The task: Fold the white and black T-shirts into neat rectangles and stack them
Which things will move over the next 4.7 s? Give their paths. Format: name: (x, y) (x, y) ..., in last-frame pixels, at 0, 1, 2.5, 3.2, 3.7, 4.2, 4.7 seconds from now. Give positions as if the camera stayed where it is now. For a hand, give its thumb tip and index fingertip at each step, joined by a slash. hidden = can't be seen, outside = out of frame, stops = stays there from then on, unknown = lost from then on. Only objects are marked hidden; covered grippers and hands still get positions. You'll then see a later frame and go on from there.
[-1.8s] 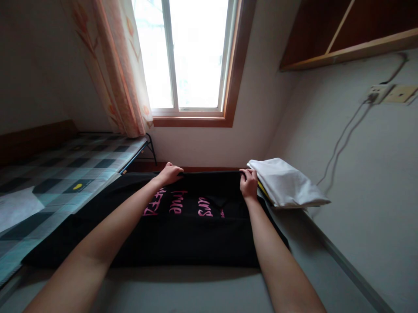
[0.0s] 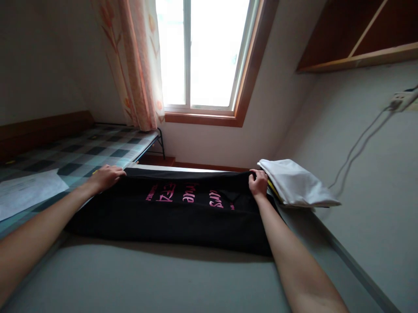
left hand: (117, 177)/(124, 177) (98, 191)/(103, 192) (225, 208)/(225, 208) (224, 205)/(226, 205) (229, 214)/(227, 213) (230, 214)/(235, 211) (226, 212)/(231, 209)
right hand: (252, 174)/(249, 171) (267, 208)/(266, 211) (261, 214)/(256, 207) (268, 208)/(263, 206) (278, 210)/(269, 201) (281, 213)/(271, 209) (266, 215)/(268, 199)

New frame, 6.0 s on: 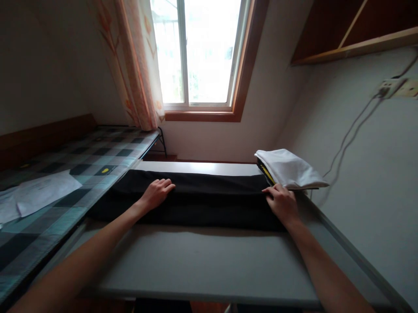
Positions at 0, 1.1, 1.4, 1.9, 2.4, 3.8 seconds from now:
black T-shirt with pink lettering: (188, 199) (187, 200) (186, 198) (187, 198) (190, 199) (185, 187)
left hand: (166, 191)/(173, 189) (148, 183)/(149, 179) (181, 183)/(180, 175) (175, 185)/(173, 176) (151, 177)/(148, 172) (132, 167)/(130, 163)
right hand: (269, 194)/(263, 192) (244, 187)/(243, 185) (217, 183)/(220, 175) (235, 181)/(241, 177) (238, 181)/(244, 177) (246, 166)/(244, 166)

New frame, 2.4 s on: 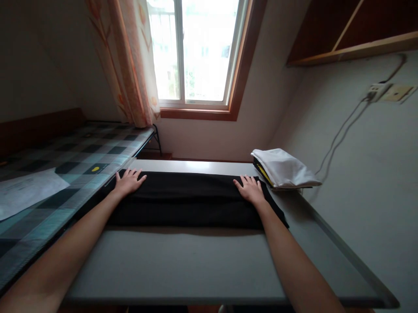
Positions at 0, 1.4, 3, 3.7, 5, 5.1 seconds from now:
black T-shirt with pink lettering: (186, 199) (181, 186) (195, 187) (208, 186) stops
left hand: (145, 176)/(142, 170) (125, 165)/(123, 161) (143, 167)/(137, 168) (185, 178)/(181, 176) (188, 179)/(186, 178) (187, 178)/(184, 177)
right hand: (235, 180)/(241, 176) (243, 166)/(241, 166) (233, 180)/(237, 174) stops

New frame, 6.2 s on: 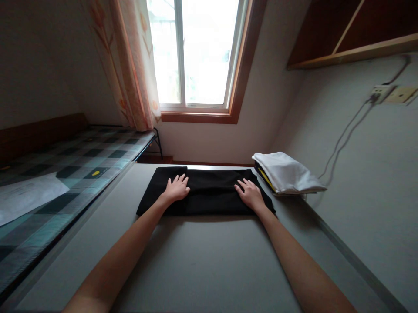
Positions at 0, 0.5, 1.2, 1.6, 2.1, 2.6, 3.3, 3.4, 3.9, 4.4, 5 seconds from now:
black T-shirt with pink lettering: (208, 191) (208, 191) (208, 191) (208, 192) (207, 192) (207, 192) (189, 200) stops
left hand: (188, 188)/(188, 178) (193, 187)/(193, 176) (192, 189)/(194, 180) (169, 173)/(166, 169) (161, 175)/(154, 176) (165, 174)/(154, 173) (147, 180)/(139, 172) (154, 179)/(149, 172) (171, 189)/(178, 181) (182, 192)/(182, 185) (188, 199)/(191, 187)

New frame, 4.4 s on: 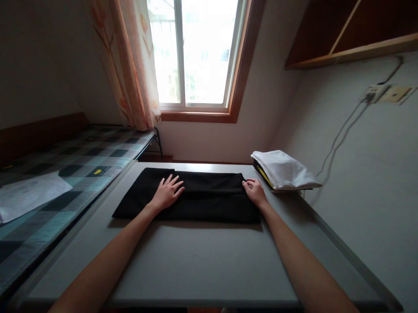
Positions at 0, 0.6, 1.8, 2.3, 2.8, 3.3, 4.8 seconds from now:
left hand: (183, 189)/(183, 182) (189, 196)/(192, 185) (188, 196)/(191, 185) (188, 195)/(190, 185) (219, 207)/(221, 198) (255, 224)/(247, 207) (255, 217)/(253, 205)
right hand: (243, 182)/(242, 185) (239, 183)/(236, 179) (245, 186)/(247, 179) (245, 185)/(242, 184) (248, 183)/(244, 184) (248, 184)/(244, 186) (247, 183)/(244, 180)

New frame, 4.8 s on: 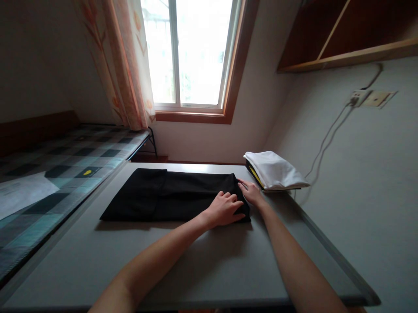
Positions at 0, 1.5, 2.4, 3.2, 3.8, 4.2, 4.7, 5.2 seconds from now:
black T-shirt with pink lettering: (180, 196) (160, 194) (161, 191) (161, 192) (182, 189) (198, 193) stops
left hand: (245, 217)/(243, 205) (166, 211)/(171, 208) (165, 204)/(166, 200) (177, 213)/(189, 205) (181, 212)/(187, 198) (181, 215)/(189, 202) (185, 207)/(188, 198) (199, 190)/(194, 183)
right hand: (238, 183)/(236, 180) (171, 177)/(169, 174) (188, 168)/(187, 168) (199, 178)/(201, 181) (208, 177)/(211, 167) (225, 182)/(228, 173) (209, 196)/(211, 182) (209, 196)/(212, 182)

